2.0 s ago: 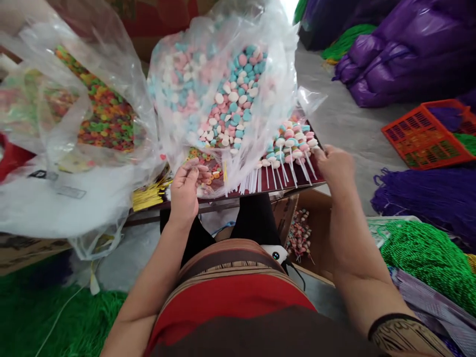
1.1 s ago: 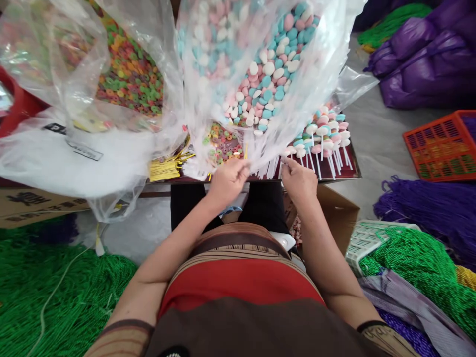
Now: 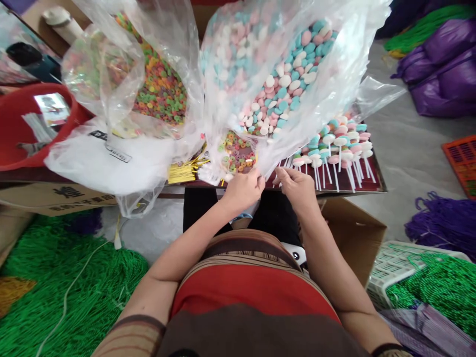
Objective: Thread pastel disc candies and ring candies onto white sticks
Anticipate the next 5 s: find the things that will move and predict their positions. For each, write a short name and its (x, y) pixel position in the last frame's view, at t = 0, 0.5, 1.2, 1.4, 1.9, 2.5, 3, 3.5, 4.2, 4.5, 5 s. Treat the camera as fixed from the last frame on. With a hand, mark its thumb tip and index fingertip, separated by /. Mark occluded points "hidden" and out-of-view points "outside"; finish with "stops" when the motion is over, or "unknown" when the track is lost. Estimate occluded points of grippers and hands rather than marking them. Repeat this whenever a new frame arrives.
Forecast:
white stick: hidden (266, 195) (273, 188) (282, 174) (287, 159) (295, 162) (295, 164) (295, 149) (282, 161) (279, 164) (281, 167)
pink and white disc candy: hidden hidden hidden hidden hidden hidden (273, 125) (261, 149) (260, 164) (259, 165) (251, 168)
left hand: (260, 178)/(259, 184) (254, 203)/(251, 209) (261, 188)/(258, 193) (270, 153)/(270, 151) (261, 131)/(262, 133) (271, 126)/(271, 128) (270, 127)/(270, 128) (264, 146)/(252, 153) (262, 165)/(262, 162) (267, 164)/(260, 165) (255, 167)/(252, 166)
right hand: (275, 167)/(273, 179) (278, 178)/(273, 176) (289, 184)/(280, 176) (281, 178)/(272, 179) (285, 161)/(277, 154) (294, 160)/(282, 157) (294, 161)/(282, 162) (281, 145)/(273, 150) (259, 160)/(265, 164) (259, 163)/(262, 167) (276, 159)/(268, 163)

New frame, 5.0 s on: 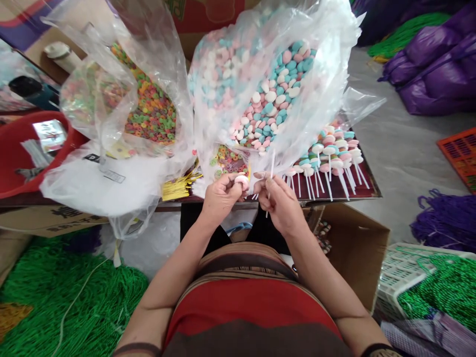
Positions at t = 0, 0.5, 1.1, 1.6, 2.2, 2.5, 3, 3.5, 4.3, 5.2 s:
white stick: (270, 181) (292, 181) (310, 174) (271, 210) (255, 212) (252, 216) (260, 203) (271, 196) (251, 197) (260, 191)
pink and white disc candy: (242, 182) (251, 187) (259, 193) (241, 179) (243, 183) (249, 191) (257, 194) (271, 194) (251, 195) (259, 189)
left hand: (246, 181)/(244, 181) (256, 185)/(251, 187) (265, 191)/(261, 191) (243, 178)/(242, 176) (241, 189)/(247, 178) (243, 194)/(249, 185) (257, 200)/(266, 193) (228, 165)/(233, 166) (229, 167)/(230, 167) (226, 169)/(227, 172)
right hand: (264, 175)/(258, 178) (304, 160)/(313, 148) (312, 165)/(304, 168) (264, 213)/(258, 211) (253, 213)/(250, 218) (249, 218)/(250, 224) (259, 208)/(259, 214) (269, 198)/(266, 204) (249, 200)/(247, 207) (257, 195)/(256, 200)

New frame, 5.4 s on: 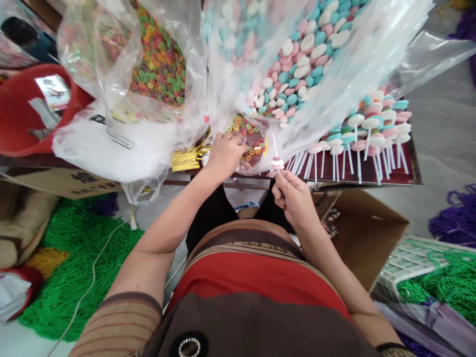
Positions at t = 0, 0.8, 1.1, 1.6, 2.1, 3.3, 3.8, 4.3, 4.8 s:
white stick: (278, 167) (267, 167) (263, 165) (266, 168) (289, 156) (306, 132) (292, 127) (286, 134) (292, 132)
pink and white disc candy: (277, 164) (267, 165) (262, 164) (265, 167) (289, 155) (305, 130) (291, 125) (286, 132) (291, 131)
green ring candy: hidden (245, 131) (245, 135) (255, 148) (289, 148) (307, 121) (293, 117) (284, 123) (293, 122)
blue and white disc candy: hidden hidden hidden hidden hidden (267, 113) (271, 142) (275, 152) (273, 150)
left hand: (241, 148)/(245, 154) (242, 132)/(246, 128) (249, 128)/(247, 127) (264, 143)/(259, 132) (260, 106)/(262, 102) (265, 115)/(267, 111) (271, 137)/(266, 143) (276, 148)/(271, 142) (276, 151)/(276, 145)
right hand: (274, 171)/(270, 178) (265, 171)/(258, 179) (260, 172)/(254, 178) (264, 171)/(257, 179) (288, 159)/(277, 169) (292, 138)/(286, 144) (280, 138)/(281, 148) (276, 144)/(273, 146) (278, 144)/(274, 140)

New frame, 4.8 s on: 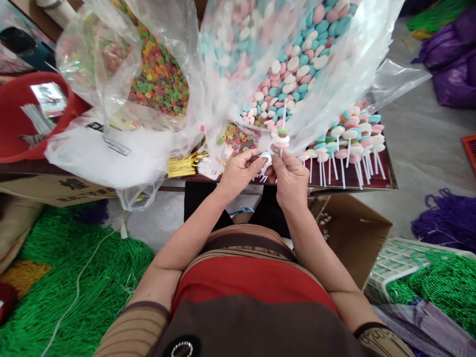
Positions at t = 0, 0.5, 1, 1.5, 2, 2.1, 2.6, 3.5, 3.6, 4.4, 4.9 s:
white stick: (282, 142) (273, 144) (264, 179) (265, 182) (268, 178) (271, 177) (292, 169) (284, 173) (269, 176) (263, 177) (263, 177)
pink and white disc candy: (281, 141) (272, 144) (263, 179) (264, 181) (267, 177) (271, 176) (292, 169) (284, 173) (269, 176) (263, 177) (263, 177)
green ring candy: (282, 133) (273, 135) (261, 172) (261, 173) (263, 169) (268, 168) (292, 161) (283, 164) (267, 169) (260, 170) (260, 170)
blue and white disc candy: (266, 158) (261, 156) (249, 150) (251, 151) (260, 158) (269, 166) (292, 153) (283, 156) (265, 162) (257, 164) (257, 165)
left hand: (268, 159)/(268, 153) (267, 159)/(262, 153) (254, 144)/(250, 147) (255, 149)/(250, 146) (261, 162)/(264, 156) (265, 167)/(272, 162) (241, 150)/(243, 151) (240, 155)/(242, 151) (242, 149)/(241, 144) (250, 147)/(247, 148) (252, 145)/(247, 147)
right hand: (270, 152)/(266, 149) (262, 154)/(258, 150) (265, 188)/(256, 190) (266, 190)/(256, 190) (266, 186)/(260, 192) (267, 182)/(262, 191) (286, 169)/(279, 177) (279, 174)/(271, 183) (267, 178)/(259, 187) (260, 181)/(254, 189) (260, 180)/(255, 189)

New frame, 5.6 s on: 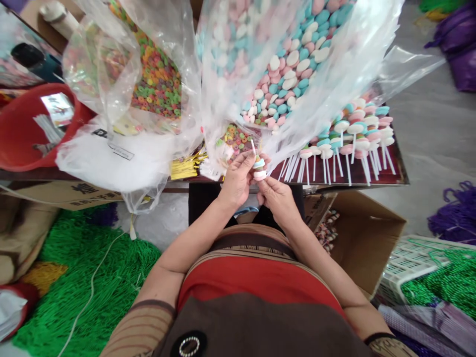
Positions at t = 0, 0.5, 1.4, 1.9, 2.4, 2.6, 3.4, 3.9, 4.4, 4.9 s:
white stick: (260, 176) (287, 167) (293, 168) (298, 165) (290, 137) (298, 139) (288, 144) (287, 156) (273, 182) (277, 182)
pink and white disc candy: (260, 176) (287, 167) (293, 168) (298, 165) (290, 137) (298, 139) (288, 144) (287, 156) (273, 182) (277, 182)
green ring candy: (259, 170) (286, 161) (292, 162) (297, 158) (289, 128) (297, 128) (288, 135) (287, 147) (269, 175) (272, 175)
blue and white disc candy: (259, 164) (286, 155) (292, 155) (297, 152) (289, 118) (298, 117) (288, 126) (287, 138) (265, 169) (269, 169)
orange ring candy: (257, 159) (286, 149) (292, 149) (298, 146) (289, 110) (300, 109) (289, 119) (286, 131) (262, 163) (265, 164)
green ring candy: (263, 151) (286, 145) (293, 146) (298, 143) (289, 106) (301, 105) (289, 115) (286, 127) (260, 160) (263, 161)
white and pink disc candy: hidden hidden hidden hidden (272, 150) (272, 154) (273, 155) (251, 152) (253, 148) (259, 154)
left hand: (257, 149)/(258, 152) (261, 121)/(266, 120) (252, 111)/(254, 117) (268, 122)/(271, 123) (277, 142)/(271, 139) (274, 147)/(265, 144) (277, 155)/(271, 152) (259, 144)/(245, 151) (257, 145)/(253, 144) (258, 155)/(258, 151)
right hand: (258, 176)/(255, 190) (281, 170)/(274, 177) (288, 171)/(280, 174) (294, 166)/(284, 171) (277, 137)/(272, 146) (276, 143)/(276, 150) (270, 153)/(272, 157) (281, 164)/(269, 165) (272, 189)/(263, 193) (273, 189)/(264, 194)

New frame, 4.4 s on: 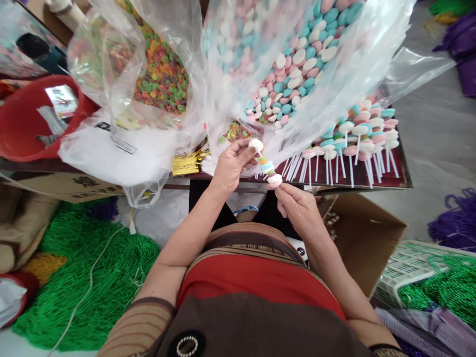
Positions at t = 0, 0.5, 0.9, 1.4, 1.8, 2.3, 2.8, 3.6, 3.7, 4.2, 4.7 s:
white stick: (274, 180) (278, 180) (271, 173) (270, 179) (344, 159) (379, 129) hidden hidden hidden hidden hidden
pink and white disc candy: (274, 180) (278, 180) (271, 173) (270, 179) (344, 159) (380, 126) hidden hidden hidden hidden hidden
green ring candy: (271, 174) (274, 173) (268, 166) (268, 171) (342, 147) hidden hidden hidden hidden hidden hidden
blue and white disc candy: (267, 168) (271, 168) (265, 160) (265, 165) (341, 137) hidden hidden hidden hidden hidden hidden
orange ring candy: (264, 162) (267, 163) (262, 155) (263, 159) (340, 130) hidden hidden hidden hidden hidden hidden
green ring candy: (262, 159) (266, 160) (260, 151) (262, 157) (339, 126) hidden hidden hidden hidden hidden hidden
white and pink disc candy: (256, 146) (261, 152) (258, 145) (265, 149) (340, 119) hidden hidden hidden hidden hidden hidden
left hand: (259, 143)/(255, 142) (260, 153)/(260, 150) (258, 141)/(253, 143) (270, 136)/(266, 148) (264, 132)/(269, 135) (254, 140)/(251, 140) (267, 169)/(276, 168) (264, 165)/(269, 166) stops
right hand: (274, 188)/(263, 191) (275, 187)/(265, 192) (270, 177)/(262, 187) (272, 176)/(267, 190) (345, 166)/(327, 167) (378, 133)/(370, 138) (288, 169)/(276, 168) (290, 161)/(288, 164) (291, 164)/(287, 166) (272, 169)/(268, 170) (271, 171)/(264, 175)

